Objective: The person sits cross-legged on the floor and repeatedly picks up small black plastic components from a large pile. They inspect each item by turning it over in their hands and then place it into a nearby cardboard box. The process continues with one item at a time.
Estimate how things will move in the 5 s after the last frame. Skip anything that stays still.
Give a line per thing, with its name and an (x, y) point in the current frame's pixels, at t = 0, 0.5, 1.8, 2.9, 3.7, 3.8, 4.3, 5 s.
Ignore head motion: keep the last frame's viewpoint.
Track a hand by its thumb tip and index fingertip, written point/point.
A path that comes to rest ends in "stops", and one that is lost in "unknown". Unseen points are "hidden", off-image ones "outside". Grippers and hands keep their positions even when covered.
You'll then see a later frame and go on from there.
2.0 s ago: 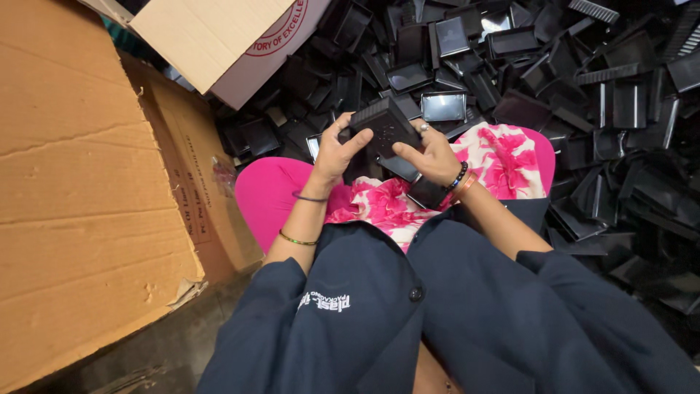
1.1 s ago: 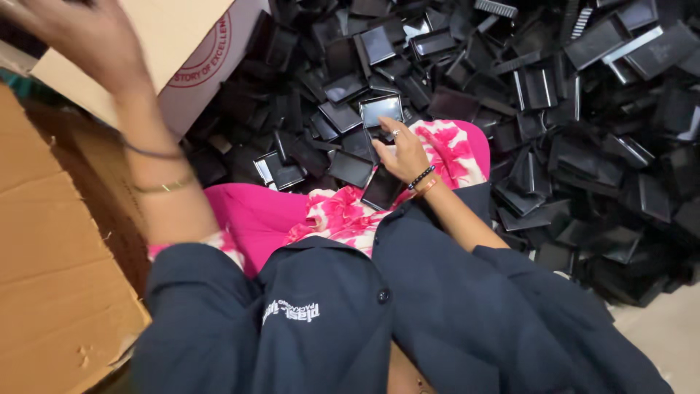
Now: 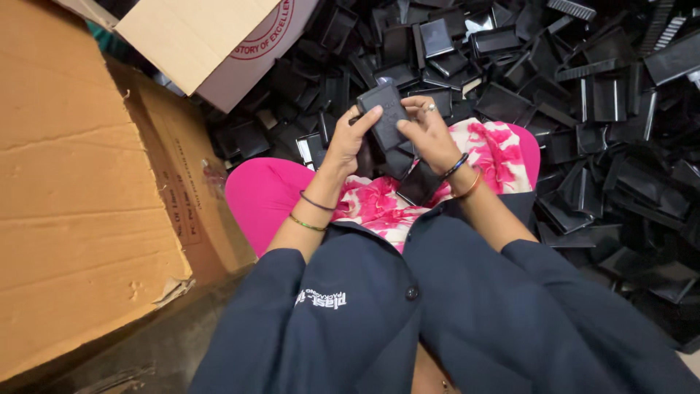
black plastic case tray: (374, 123) (356, 133) hidden hidden hidden hidden hidden hidden
black plastic case lid: (386, 115) (369, 124) hidden hidden hidden hidden hidden hidden
black plastic case tray: hidden hidden hidden hidden (340, 143) (353, 144) (359, 141) (356, 127)
black plastic case lid: hidden hidden hidden hidden (480, 94) (452, 85) (371, 126) (361, 123)
left hand: (375, 113)/(380, 109) (320, 96)/(355, 90) (302, 24)/(287, 2) (374, 146)/(370, 138) (341, 125)/(332, 106) (361, 125)/(353, 108) (332, 104)/(355, 94) (352, 111)/(348, 92)
right hand: (395, 127)/(401, 97) (368, 148)/(373, 116) (451, 130)/(458, 118) (492, 84)/(503, 70) (471, 98)/(473, 91) (451, 96)/(455, 85) (367, 150)/(370, 113) (363, 150)/(369, 112)

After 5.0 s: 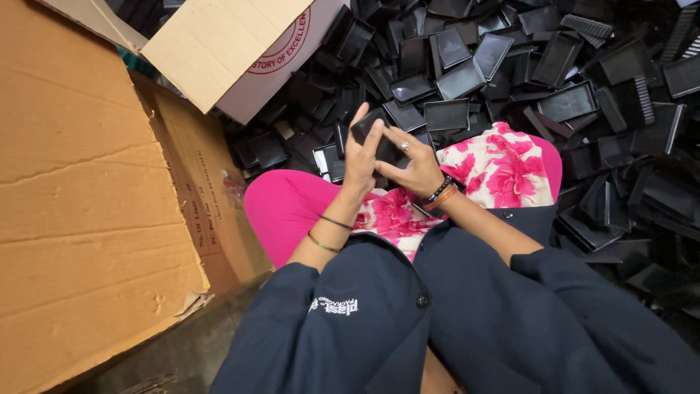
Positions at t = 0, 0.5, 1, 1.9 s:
left hand: (371, 124)/(366, 104) (381, 146)/(372, 133) outside (374, 1)/outside
right hand: (381, 163)/(387, 125) (395, 151)/(397, 135) (410, 129)/(413, 114) (391, 38)/outside

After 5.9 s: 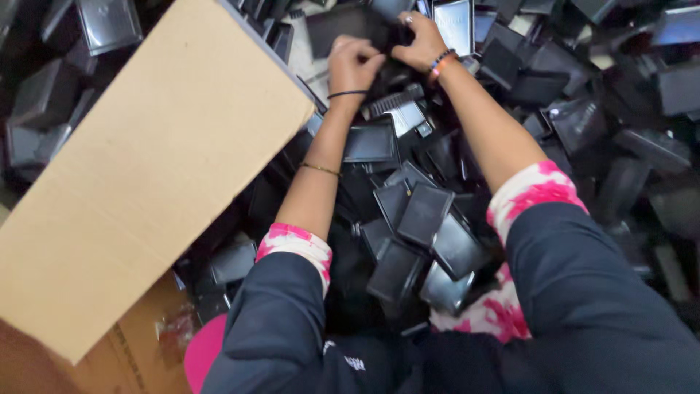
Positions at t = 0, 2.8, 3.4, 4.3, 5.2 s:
left hand: (387, 53)/(381, 45) (361, 232)/(343, 199) (329, 192)/(336, 186) (317, 157)/(313, 143) (385, 87)/(347, 71)
right hand: (375, 46)/(378, 11) (378, 80)/(374, 68) (404, 82)/(386, 52) (412, 297)/(395, 285) (461, 252)/(466, 242)

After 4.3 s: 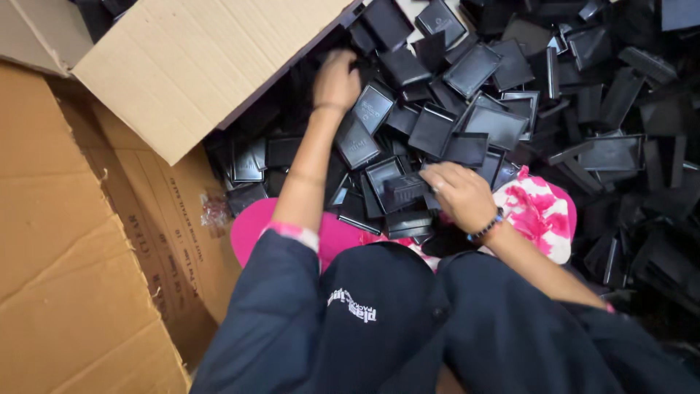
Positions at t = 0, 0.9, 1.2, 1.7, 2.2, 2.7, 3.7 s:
black plastic case: hidden hidden hidden hidden (383, 175) (375, 205) (364, 179)
left hand: (353, 68)/(350, 54) (421, 8)/outside (400, 24)/(380, 8) (367, 43)/(357, 32) (368, 167)/(349, 153) (358, 208)/(355, 180) (355, 183)/(366, 173)
right hand: (439, 184)/(427, 171) (478, 159)/(483, 152) (473, 157)/(478, 151) (475, 142)/(478, 138) (453, 172)/(454, 166) (381, 227)/(376, 233) (377, 211)/(389, 175)

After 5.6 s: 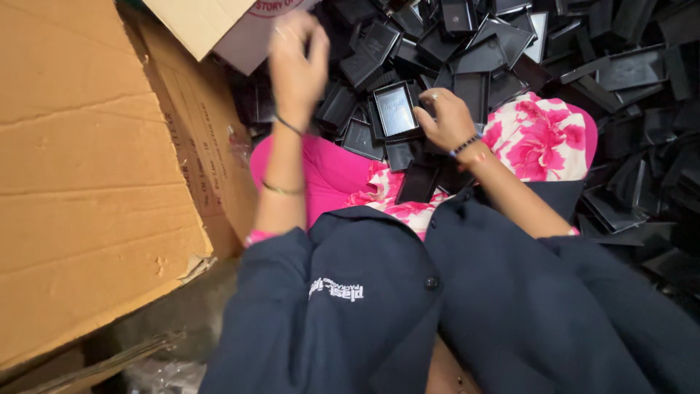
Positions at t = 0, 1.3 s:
black plastic case tray: (396, 109) (359, 134)
left hand: (328, 50)/(322, 46) (347, 105)/(349, 96)
right hand: (416, 109)/(423, 96) (493, 87)/(523, 72)

